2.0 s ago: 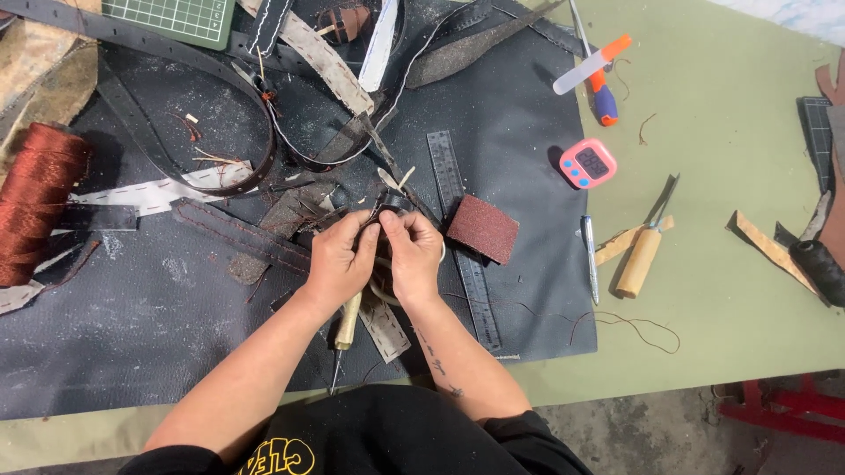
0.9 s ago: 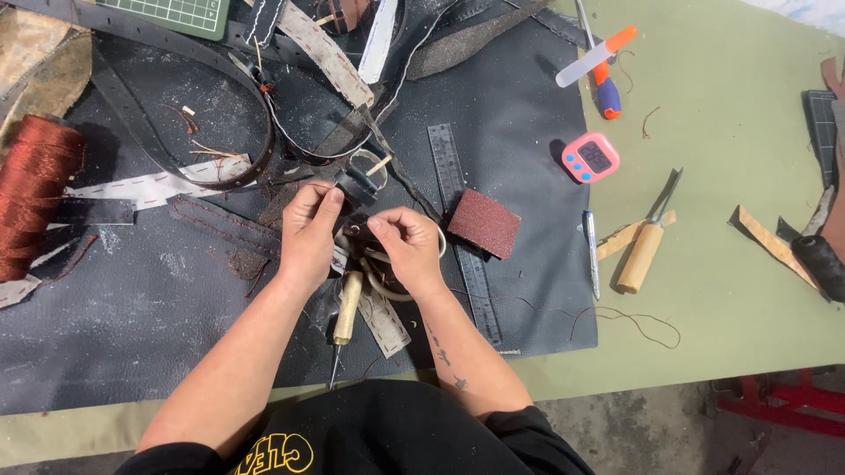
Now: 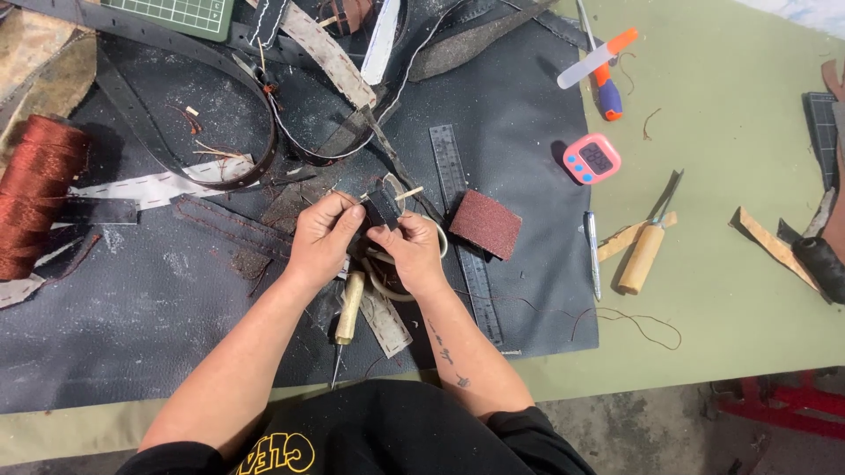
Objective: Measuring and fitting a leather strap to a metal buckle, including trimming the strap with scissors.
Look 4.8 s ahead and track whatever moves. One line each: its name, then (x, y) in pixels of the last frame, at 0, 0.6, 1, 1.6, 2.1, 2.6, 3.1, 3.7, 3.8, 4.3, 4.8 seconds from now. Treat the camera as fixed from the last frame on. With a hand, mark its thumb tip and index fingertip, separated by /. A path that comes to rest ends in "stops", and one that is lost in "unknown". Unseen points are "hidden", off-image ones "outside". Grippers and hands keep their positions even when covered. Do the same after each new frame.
black leather strap with metal buckle: (379, 208) (354, 202) (376, 262) (362, 212) (115, 74) outside (199, 164) (198, 169) (199, 169) (197, 179) (198, 175)
pink digital timer: (591, 160) (591, 160) (591, 160) (591, 160) (591, 160) (591, 160) (591, 160) (590, 144) (603, 135) outside (689, 74)
long brown sewing thread: (561, 311) (563, 311) (559, 311) (557, 312) (377, 247) (506, 308) (467, 305) stops
left hand: (358, 206)/(361, 225) (330, 193)/(332, 214) (360, 255)/(365, 265) (340, 205)/(352, 219) (100, 89)/(105, 122) outside (190, 161)/(184, 184) (187, 178)/(185, 195) stops
right hand: (366, 229)/(371, 224) (376, 226)/(378, 223) (379, 221)/(380, 218) (381, 224)/(384, 223) (375, 249)/(375, 252) (606, 325)/(604, 323) (615, 227)/(662, 191) (565, 151)/(594, 128) (585, 140)/(608, 119) (603, 6)/outside (676, 79)/(699, 62)

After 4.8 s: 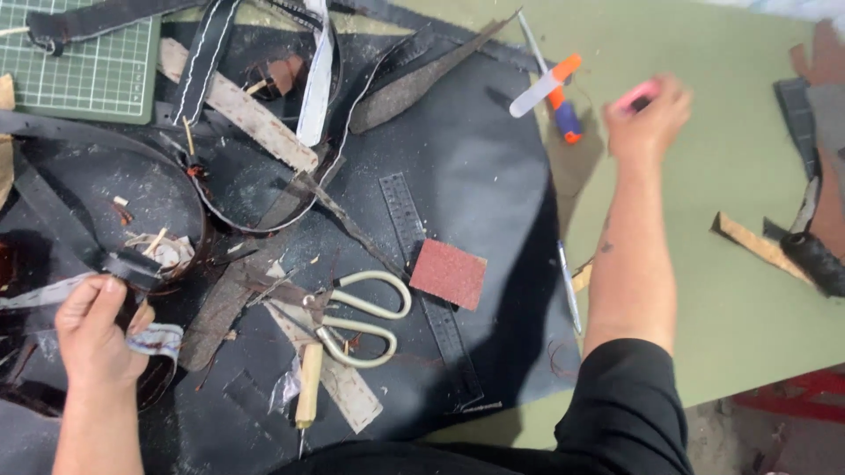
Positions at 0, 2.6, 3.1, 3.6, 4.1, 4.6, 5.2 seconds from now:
black leather strap with metal buckle: (132, 270) (137, 264) (144, 266) (273, 274) (302, 277) (234, 252) (176, 241)
pink digital timer: (639, 99) (616, 137) stops
long brown sewing thread: (438, 363) (438, 363) (438, 363) (438, 363) (520, 375) (511, 381) (512, 383)
left hand: (119, 282)/(118, 299) (119, 274)/(124, 289) (123, 275)/(125, 290) (252, 283)/(258, 296) (276, 283)/(282, 300) (221, 266)/(230, 276) (165, 255)/(177, 268)

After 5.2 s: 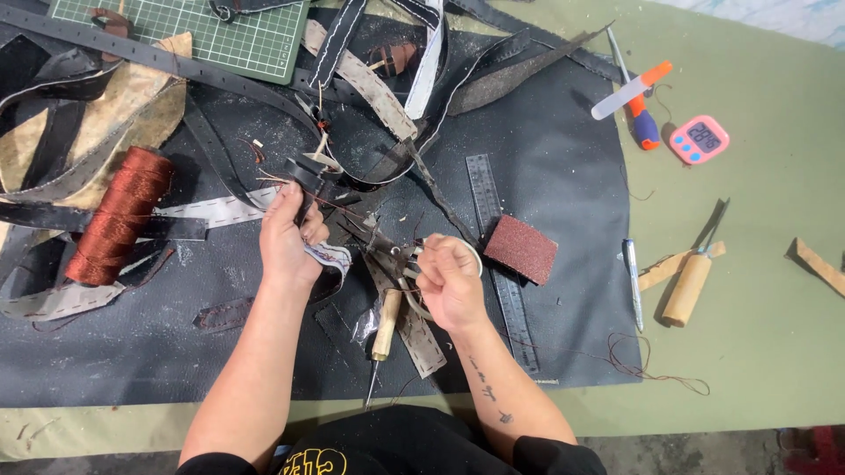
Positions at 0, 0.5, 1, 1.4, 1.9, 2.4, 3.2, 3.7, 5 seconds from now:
black leather strap with metal buckle: (305, 174) (333, 186) (319, 182) (342, 202) (421, 291) (406, 255) (396, 230) (390, 223) (374, 222)
long brown sewing thread: (574, 351) (572, 352) (569, 354) (571, 351) (578, 349) (567, 348) (553, 342) stops
left hand: (294, 185)/(302, 197) (313, 188)/(319, 201) (297, 188)/(306, 200) (324, 204)/(323, 218) (408, 283)/(410, 294) (391, 253)/(391, 256) (376, 228)/(387, 225) (370, 222)/(372, 222) (357, 222)/(356, 223)
right hand: (441, 245)/(435, 261) (396, 262)/(399, 246) (387, 268)/(410, 295) (402, 254)/(426, 281) (448, 228)/(471, 256) (430, 254)/(453, 288) (384, 298)/(404, 323) (403, 284)/(420, 311) (402, 260)/(426, 289)

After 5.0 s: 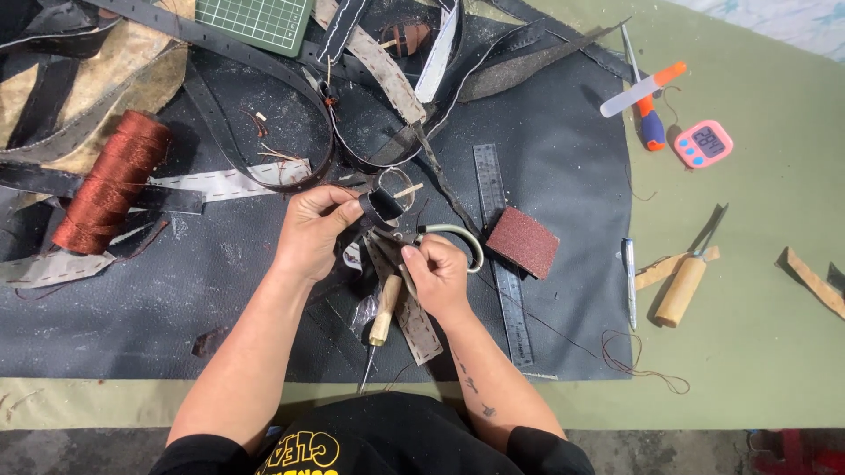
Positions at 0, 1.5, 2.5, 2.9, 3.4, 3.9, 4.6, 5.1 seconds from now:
black leather strap with metal buckle: (380, 206) (415, 287) (400, 210) (398, 209) (401, 212) (384, 203) (393, 209) (388, 210)
left hand: (363, 204)/(362, 205) (409, 281)/(415, 274) (381, 210)/(381, 205) (378, 206)/(379, 203) (382, 207)/(380, 207) (370, 198)/(366, 198) (371, 201)/(372, 202) (370, 203)/(370, 206)
right hand: (406, 246)/(428, 276) (419, 252)/(433, 269) (431, 269)/(427, 279) (447, 239)/(443, 256) (424, 238)/(424, 257) (413, 242)/(413, 262) (398, 242)/(399, 232) (390, 245)/(398, 274)

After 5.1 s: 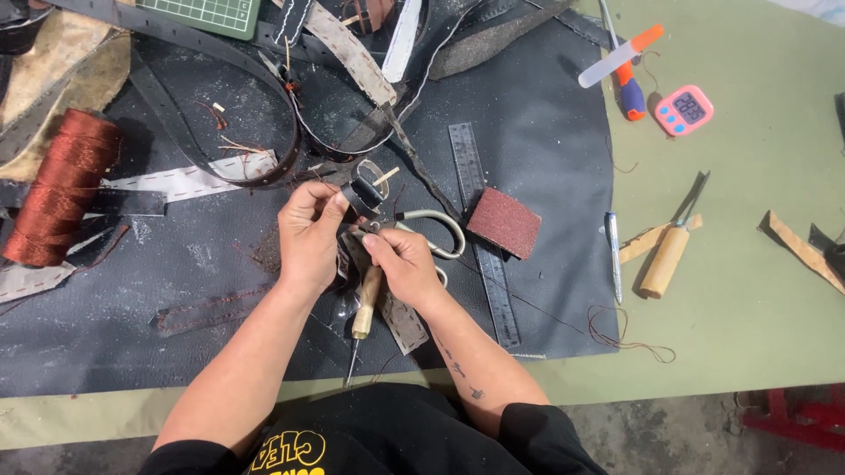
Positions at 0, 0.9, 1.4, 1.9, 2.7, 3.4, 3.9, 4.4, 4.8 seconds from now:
black leather strap with metal buckle: (360, 199) (381, 262) (398, 277) (389, 222) (396, 240) (399, 240) (396, 231) (393, 226) (390, 223)
left hand: (341, 192)/(340, 196) (376, 246)/(377, 240) (393, 265)/(395, 263) (379, 227)/(384, 224) (388, 248)/(389, 249) (389, 250)/(395, 254) (386, 237)/(389, 238) (386, 230)/(386, 229) (385, 230)/(386, 229)
right hand: (364, 235)/(375, 265) (402, 215)/(405, 235) (417, 207)/(421, 225) (398, 218)/(402, 213) (395, 242)/(401, 245) (395, 242)/(404, 246) (395, 229)/(399, 232) (396, 223)/(407, 225) (394, 222)/(392, 218)

